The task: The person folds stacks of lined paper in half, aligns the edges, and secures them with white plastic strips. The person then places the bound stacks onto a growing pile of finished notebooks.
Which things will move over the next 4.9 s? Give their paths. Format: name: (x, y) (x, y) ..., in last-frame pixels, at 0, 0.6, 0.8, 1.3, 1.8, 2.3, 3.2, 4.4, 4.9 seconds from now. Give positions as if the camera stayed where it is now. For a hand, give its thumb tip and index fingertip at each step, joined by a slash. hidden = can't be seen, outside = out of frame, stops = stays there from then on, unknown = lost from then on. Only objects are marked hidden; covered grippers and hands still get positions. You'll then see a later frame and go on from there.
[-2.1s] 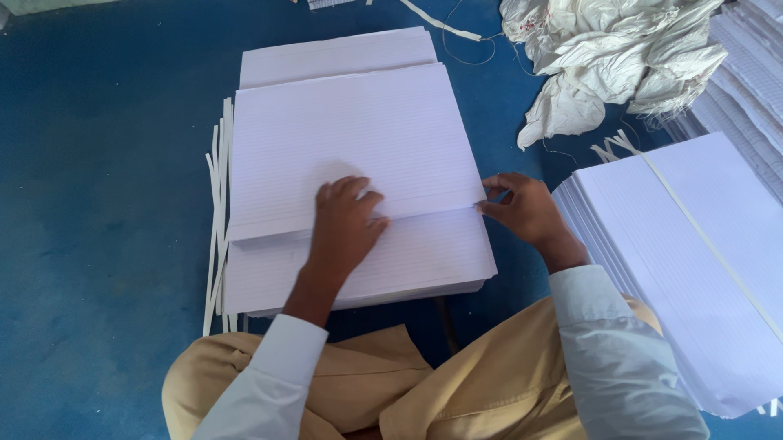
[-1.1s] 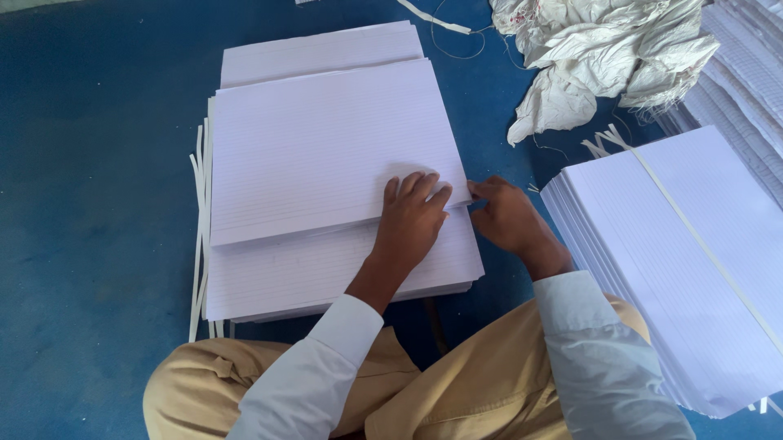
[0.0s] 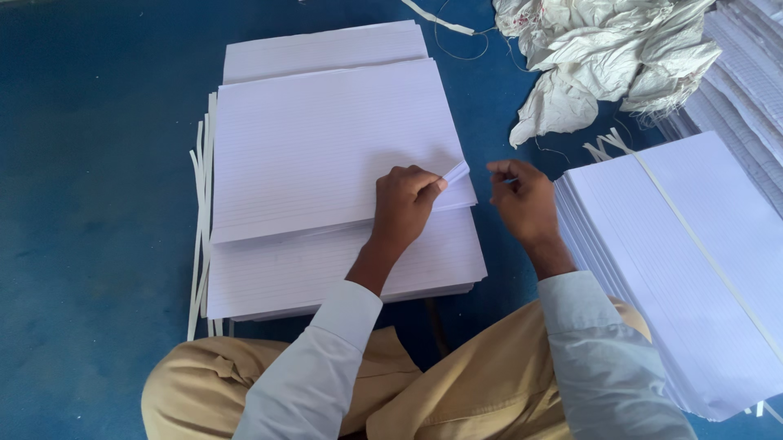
left hand: (447, 181)/(443, 185) (451, 188)/(447, 190) (441, 183)/(443, 189) (437, 134)/(439, 135) (419, 125)/(425, 123) (399, 108)/(418, 120) (400, 109)/(426, 124) (338, 90)/(374, 101) (342, 90)/(368, 101)
right hand: (497, 184)/(491, 166) (467, 151)/(464, 198) (460, 169)/(465, 200) (465, 181)/(468, 203) (461, 184)/(473, 205) (418, 167)/(423, 161) (459, 173)/(465, 177) (433, 210)/(442, 211) (434, 212)/(445, 212)

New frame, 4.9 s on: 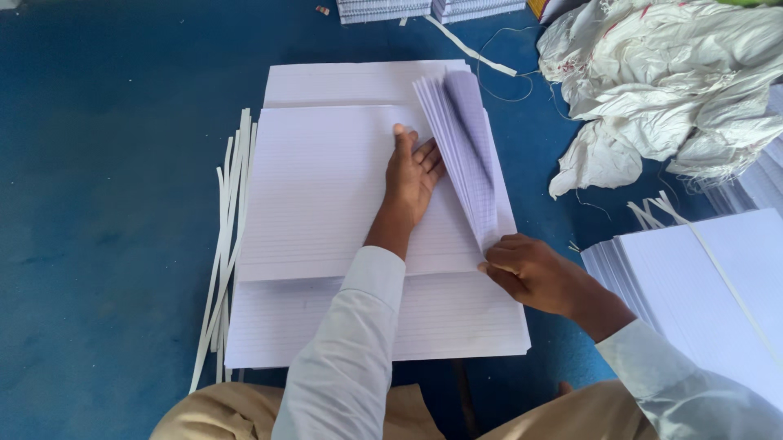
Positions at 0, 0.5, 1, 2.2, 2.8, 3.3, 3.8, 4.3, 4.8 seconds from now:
left hand: (397, 125)/(415, 135) (466, 142)/(435, 129) (467, 145)/(439, 128) (471, 147)/(452, 134) (470, 152)/(452, 134) (468, 146)/(455, 130) (463, 161)/(452, 128) (476, 152)/(456, 140) (476, 155)/(456, 137)

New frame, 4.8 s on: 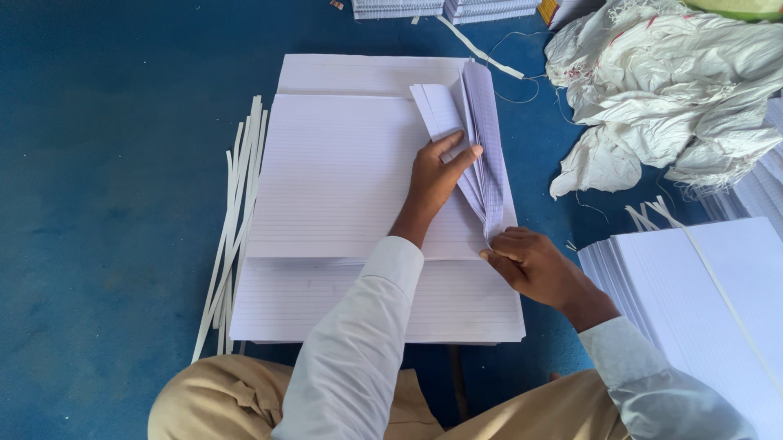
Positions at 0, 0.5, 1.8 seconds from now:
left hand: (480, 149)/(461, 132) (458, 154)/(445, 113) (465, 155)/(451, 119)

